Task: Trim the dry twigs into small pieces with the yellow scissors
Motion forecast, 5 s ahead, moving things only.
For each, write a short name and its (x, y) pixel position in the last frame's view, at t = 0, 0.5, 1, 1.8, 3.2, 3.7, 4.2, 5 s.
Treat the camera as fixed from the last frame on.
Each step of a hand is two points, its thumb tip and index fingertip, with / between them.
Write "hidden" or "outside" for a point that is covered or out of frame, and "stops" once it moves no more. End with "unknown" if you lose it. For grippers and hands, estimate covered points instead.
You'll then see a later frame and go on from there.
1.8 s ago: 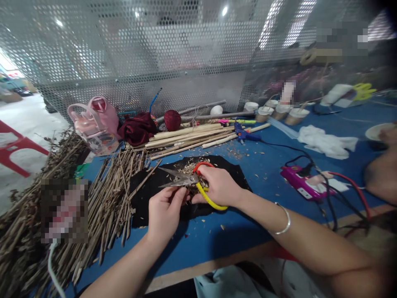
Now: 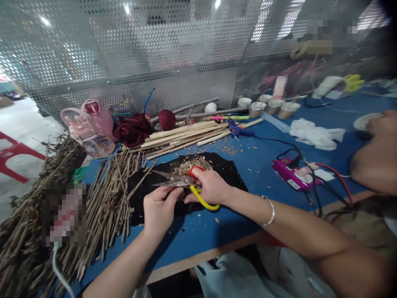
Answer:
scissors with yellow and red handles: (189, 180) (188, 178) (187, 178) (188, 179) (187, 180) (190, 179) (200, 186) (213, 146)
short dry twig stub: (183, 186) (180, 185) (181, 185) (182, 185) (181, 186) (180, 185) (175, 185) hidden
left hand: (180, 188)/(183, 188) (178, 186)/(182, 187) (179, 185)/(183, 187) (179, 187)/(183, 188) (178, 186)/(181, 188) (178, 187)/(181, 186) (173, 185)/(177, 195) (164, 187)/(162, 188)
right hand: (185, 202)/(194, 182) (186, 197)/(193, 178) (184, 200)/(191, 179) (184, 199)/(194, 180) (182, 208)/(188, 179) (184, 199)/(194, 180) (195, 200)/(209, 193) (207, 148)/(214, 151)

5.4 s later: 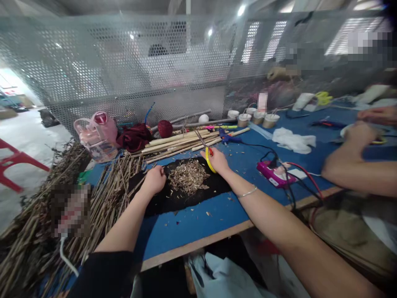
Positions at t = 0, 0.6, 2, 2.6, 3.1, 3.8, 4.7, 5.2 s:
scissors with yellow and red handles: (207, 150) (207, 149) (207, 148) (207, 147) (206, 147) (205, 157) (200, 143) (184, 170)
short dry twig piece: hidden hidden hidden (199, 149) (188, 149) hidden hidden (169, 169)
left hand: (161, 177)/(163, 177) (184, 160)/(182, 158) (193, 157)/(192, 156) (196, 155)/(196, 155) (185, 156)/(182, 156) (163, 169)/(165, 169) (161, 161)/(164, 168) (166, 168)/(170, 167)
right hand: (202, 153)/(207, 156) (203, 153)/(208, 155) (203, 151)/(208, 155) (203, 150)/(208, 154) (205, 152)/(209, 153) (209, 161)/(208, 158) (195, 148)/(201, 149) (179, 182)/(185, 168)

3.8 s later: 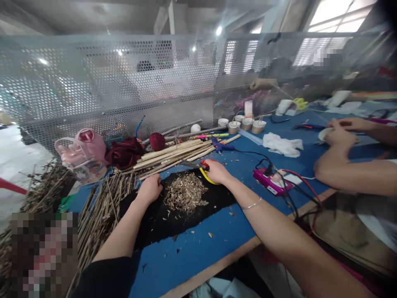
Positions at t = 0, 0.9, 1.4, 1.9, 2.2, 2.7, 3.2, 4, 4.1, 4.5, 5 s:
scissors with yellow and red handles: (201, 168) (194, 155) (180, 186) (176, 188) (176, 189) (177, 190) (177, 190) (177, 193) (177, 192) (178, 190) (176, 188)
short dry twig piece: hidden hidden (163, 188) (169, 194) (170, 196) (169, 195) (170, 198) (167, 196) (168, 196) (165, 193) (165, 194)
left hand: (158, 185)/(159, 185) (154, 179)/(158, 186) (161, 187)/(165, 185) (169, 193)/(173, 191) (170, 195)/(174, 193) (167, 195)/(170, 195) (167, 199)/(172, 202) (166, 196)/(165, 195) (166, 195)/(164, 197) (164, 193)/(162, 192) (164, 193)/(165, 194)
right hand: (205, 172)/(204, 169) (190, 161)/(195, 161) (176, 201)/(181, 184) (174, 207)/(178, 185) (171, 209)/(179, 190) (171, 212)/(178, 192) (173, 214)/(176, 188) (170, 213)/(180, 195) (171, 210)/(181, 195) (172, 203)/(182, 194) (172, 208)/(179, 189)

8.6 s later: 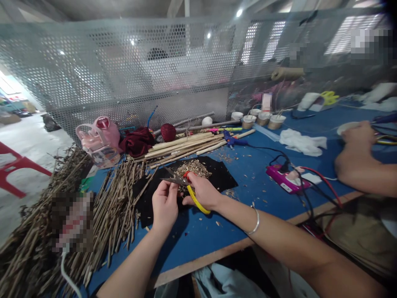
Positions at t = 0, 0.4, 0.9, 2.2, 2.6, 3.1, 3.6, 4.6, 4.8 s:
scissors with yellow and red handles: (187, 183) (187, 180) (187, 181) (186, 182) (187, 185) (187, 183) (188, 183) (193, 178) (200, 169)
right hand: (179, 202)/(187, 184) (179, 199)/(188, 181) (180, 200)/(190, 184) (180, 201)/(185, 183) (179, 203)/(187, 186) (181, 197)/(190, 186) (182, 205)/(189, 186) (190, 188)/(199, 181) (196, 178)/(203, 173)

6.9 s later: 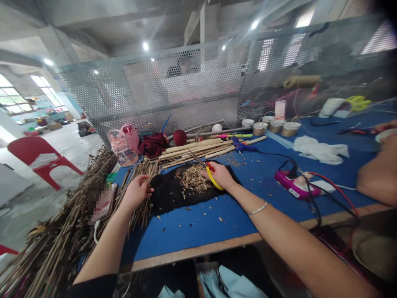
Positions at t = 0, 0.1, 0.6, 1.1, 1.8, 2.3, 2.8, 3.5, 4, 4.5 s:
scissors with yellow and red handles: (206, 166) (206, 166) (208, 163) (210, 162) (223, 157) (214, 161) (205, 167) (216, 161) (213, 163) (213, 164)
long thin dry twig: (152, 176) (157, 179) (193, 176) (186, 180) (170, 184) (195, 191) (194, 186) (216, 186) (204, 185) (203, 198)
left hand: (149, 182)/(150, 177) (157, 181)/(156, 177) (194, 184)/(194, 180) (191, 183)/(189, 178) (173, 185)/(167, 179) (155, 181)/(153, 178) (193, 170)/(193, 172) (186, 188)/(182, 180) (194, 183)/(194, 188) (210, 195)/(207, 193)
right hand: (202, 173)/(207, 171) (202, 172)/(208, 170) (197, 173)/(203, 171) (199, 172)/(205, 170) (209, 162)/(216, 162) (202, 171)/(206, 168) (195, 181)/(200, 177) (203, 169)/(209, 168) (199, 171)/(205, 171) (199, 172)/(203, 173)

